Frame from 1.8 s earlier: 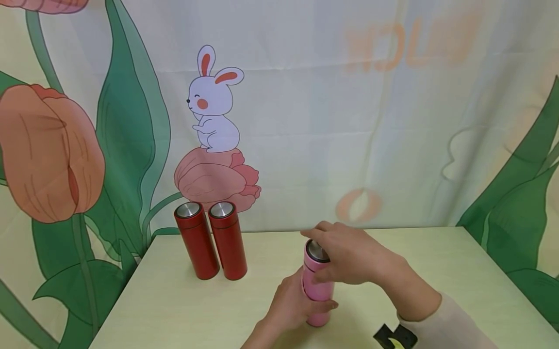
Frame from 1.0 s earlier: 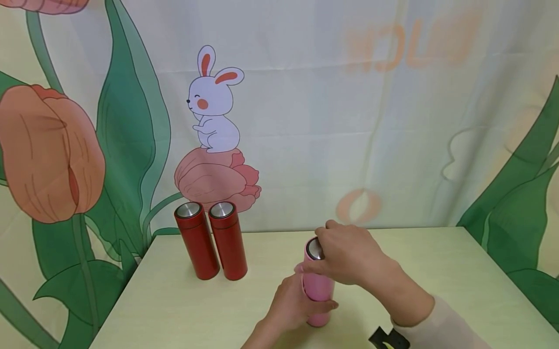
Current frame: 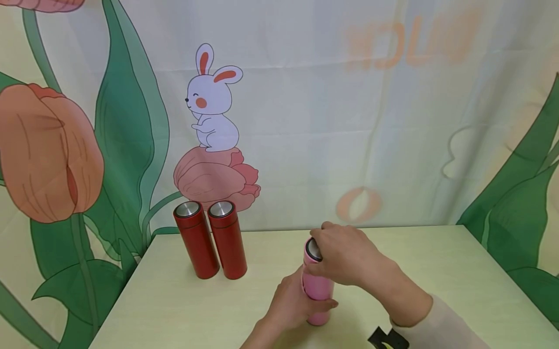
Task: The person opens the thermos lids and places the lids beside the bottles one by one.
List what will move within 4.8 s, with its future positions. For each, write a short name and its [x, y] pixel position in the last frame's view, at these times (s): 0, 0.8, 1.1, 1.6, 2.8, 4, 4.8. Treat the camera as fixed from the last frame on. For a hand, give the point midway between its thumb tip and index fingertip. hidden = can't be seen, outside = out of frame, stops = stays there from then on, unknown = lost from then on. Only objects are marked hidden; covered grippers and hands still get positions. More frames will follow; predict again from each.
right hand: [305, 252] [301, 245] [302, 246] [303, 245] [304, 252] [302, 244] [303, 240]

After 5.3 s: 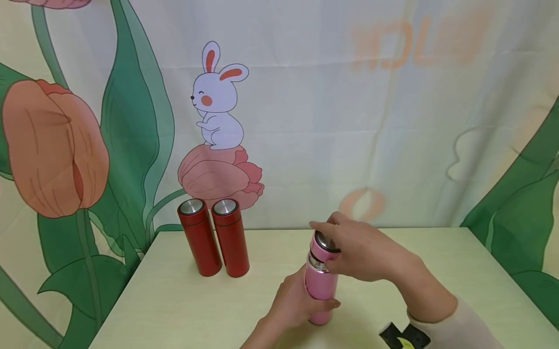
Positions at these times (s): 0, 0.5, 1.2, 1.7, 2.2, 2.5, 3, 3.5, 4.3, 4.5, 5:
pink thermos lid: [324, 246] [336, 240] [347, 244] [353, 254] [353, 263] [352, 269] [351, 278] [352, 285] stops
right hand: [307, 236] [317, 229] [326, 235] [332, 244] [332, 256] [331, 261] [330, 267] [331, 273] [333, 271] [333, 271] [335, 279]

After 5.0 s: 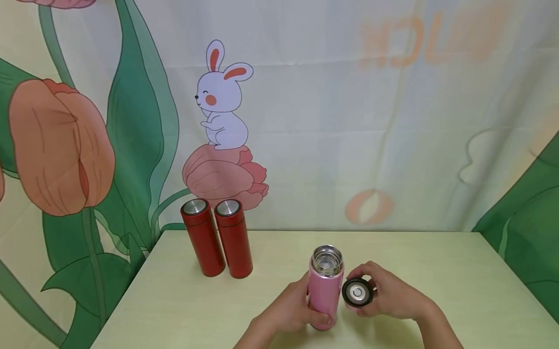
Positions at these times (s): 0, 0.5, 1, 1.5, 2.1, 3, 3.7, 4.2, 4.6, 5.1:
pink thermos bottle: [325, 293] [325, 293] [325, 293] [325, 289] [317, 261] [311, 229] [311, 220] stops
pink thermos lid: [358, 293] [359, 298] [357, 301] [356, 300] [350, 275] [341, 246] [335, 240] stops
left hand: [318, 284] [317, 286] [318, 288] [318, 285] [312, 262] [305, 232] [305, 225] [304, 225] [298, 229] [288, 243]
right hand: [339, 283] [341, 288] [340, 290] [338, 288] [331, 263] [327, 236] [324, 229] [325, 230] [324, 232] [332, 236]

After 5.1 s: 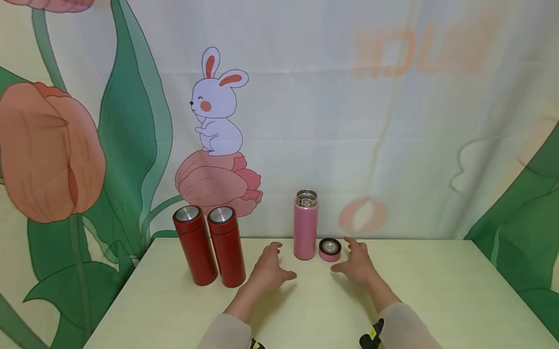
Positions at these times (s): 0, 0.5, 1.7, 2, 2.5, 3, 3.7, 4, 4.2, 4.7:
red thermos bottle: [229, 254] [229, 254] [229, 254] [229, 254] [228, 253] [228, 254] [232, 254] [235, 255] [238, 257] [248, 260]
red thermos lid with steel top: [222, 219] [222, 219] [222, 219] [222, 219] [222, 219] [222, 219] [227, 217] [230, 218] [232, 218] [244, 218]
left hand: [282, 250] [269, 267] [227, 260] [226, 254] [227, 251] [227, 250] [230, 248] [234, 249] [237, 251] [246, 252]
right hand: [326, 243] [317, 252] [258, 262] [252, 259] [244, 255] [240, 257] [242, 256] [246, 255] [248, 254] [253, 252]

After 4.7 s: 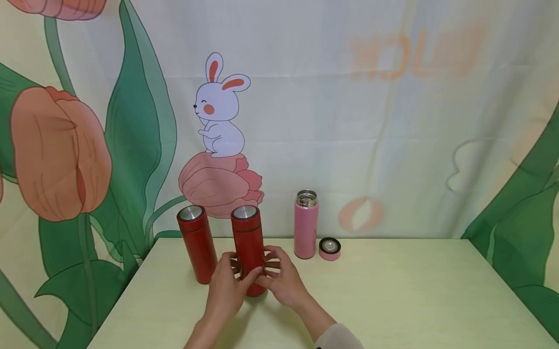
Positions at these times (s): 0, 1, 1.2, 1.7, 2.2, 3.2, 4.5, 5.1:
red thermos bottle: [250, 258] [276, 267] [283, 269] [295, 274] [304, 279] [309, 285] stops
red thermos lid with steel top: [245, 217] [277, 229] [283, 231] [296, 235] [305, 241] [311, 249] stops
left hand: [247, 251] [271, 255] [276, 257] [287, 259] [296, 264] [302, 270] [307, 272] [307, 273]
right hand: [254, 251] [275, 257] [280, 258] [290, 262] [297, 267] [302, 274] [303, 279] [307, 272]

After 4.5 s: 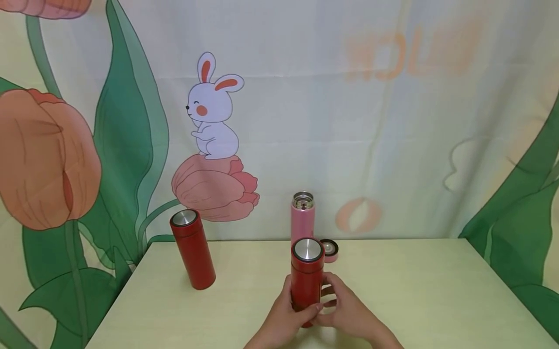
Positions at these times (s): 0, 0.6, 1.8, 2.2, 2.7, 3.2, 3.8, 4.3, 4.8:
right hand: [301, 282] [304, 276] [289, 249] stops

